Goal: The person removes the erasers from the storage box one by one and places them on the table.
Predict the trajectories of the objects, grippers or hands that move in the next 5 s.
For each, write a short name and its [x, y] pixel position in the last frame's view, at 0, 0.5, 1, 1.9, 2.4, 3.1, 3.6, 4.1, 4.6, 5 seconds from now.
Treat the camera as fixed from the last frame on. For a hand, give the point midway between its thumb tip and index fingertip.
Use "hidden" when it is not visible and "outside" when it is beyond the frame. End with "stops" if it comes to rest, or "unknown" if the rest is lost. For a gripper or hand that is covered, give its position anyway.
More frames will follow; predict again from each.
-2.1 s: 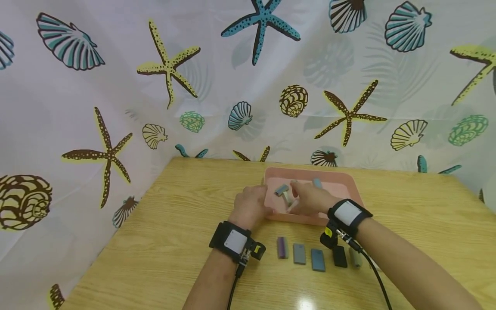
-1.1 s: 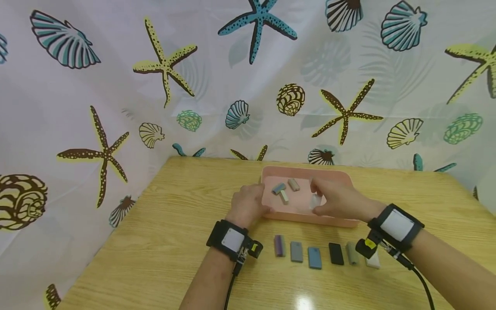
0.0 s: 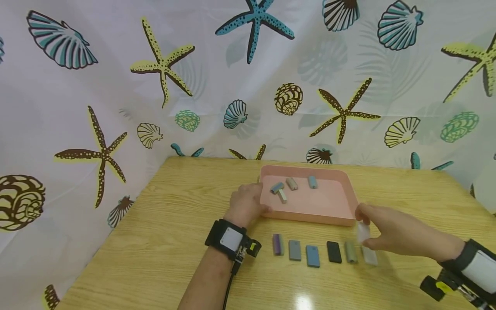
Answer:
white eraser: [363, 232] [387, 251] [392, 256] stops
slim pale green eraser: [282, 195] [282, 195] [282, 195] [282, 195] [282, 195] [283, 196] [284, 197] [289, 198] [290, 201] [285, 225]
right hand: [355, 229] [377, 246] [382, 252] [342, 221] [303, 200] [280, 196] [281, 198] [285, 198] [286, 200] [281, 223]

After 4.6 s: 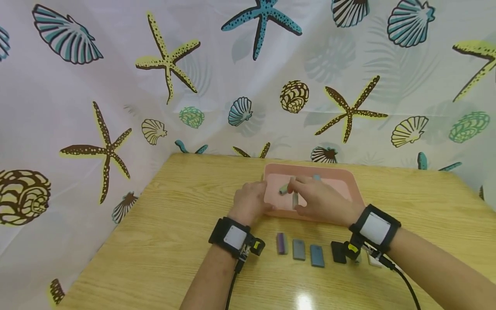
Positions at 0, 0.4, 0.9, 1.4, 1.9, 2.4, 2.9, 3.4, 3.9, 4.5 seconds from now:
slim pale green eraser: [295, 200] [289, 224] [284, 258] [285, 270] stops
right hand: [291, 199] [286, 222] [282, 256] [283, 270] [283, 266] [289, 223] [295, 196] [290, 185] [283, 186] [284, 186]

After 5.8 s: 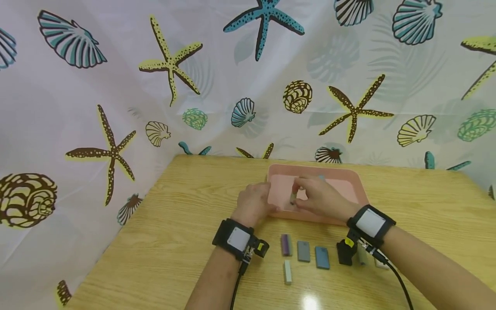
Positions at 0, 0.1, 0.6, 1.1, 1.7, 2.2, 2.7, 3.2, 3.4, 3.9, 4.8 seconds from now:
green and blue-gray eraser: [294, 196] [294, 196] [297, 208] [300, 232] [304, 261] [306, 272] stops
right hand: [293, 197] [294, 197] [298, 209] [301, 230] [304, 257] [304, 267] [305, 274] [311, 223] [316, 209] [320, 192] [317, 182]

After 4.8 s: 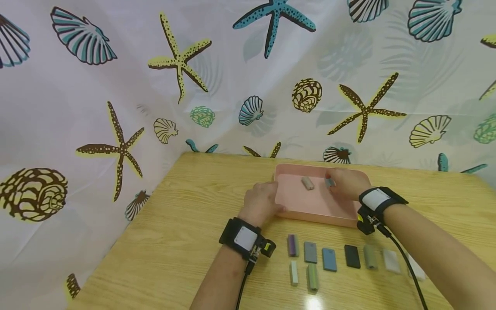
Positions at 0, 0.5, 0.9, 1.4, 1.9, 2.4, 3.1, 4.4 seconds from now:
light blue eraser: [329, 183] [331, 187] [333, 189] [331, 193] [330, 207] [331, 231] [332, 274] [333, 288]
right hand: [325, 183] [326, 185] [328, 188] [326, 191] [328, 204] [328, 228] [328, 269] [325, 263]

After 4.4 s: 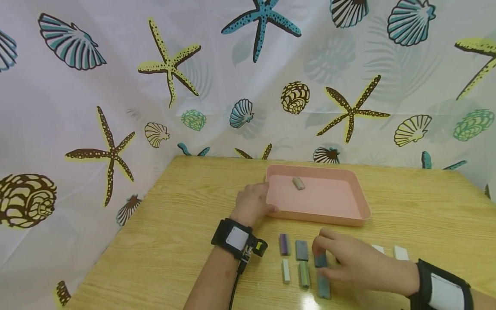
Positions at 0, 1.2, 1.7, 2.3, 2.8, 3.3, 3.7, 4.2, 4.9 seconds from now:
beige eraser: [298, 183] [298, 183] [298, 183] [299, 185] [302, 189] [306, 191] [309, 196] [316, 207] [328, 236]
right hand: [314, 259] [305, 189] [297, 184] [292, 181] [297, 186] [302, 187] [306, 194] [313, 205] [321, 232]

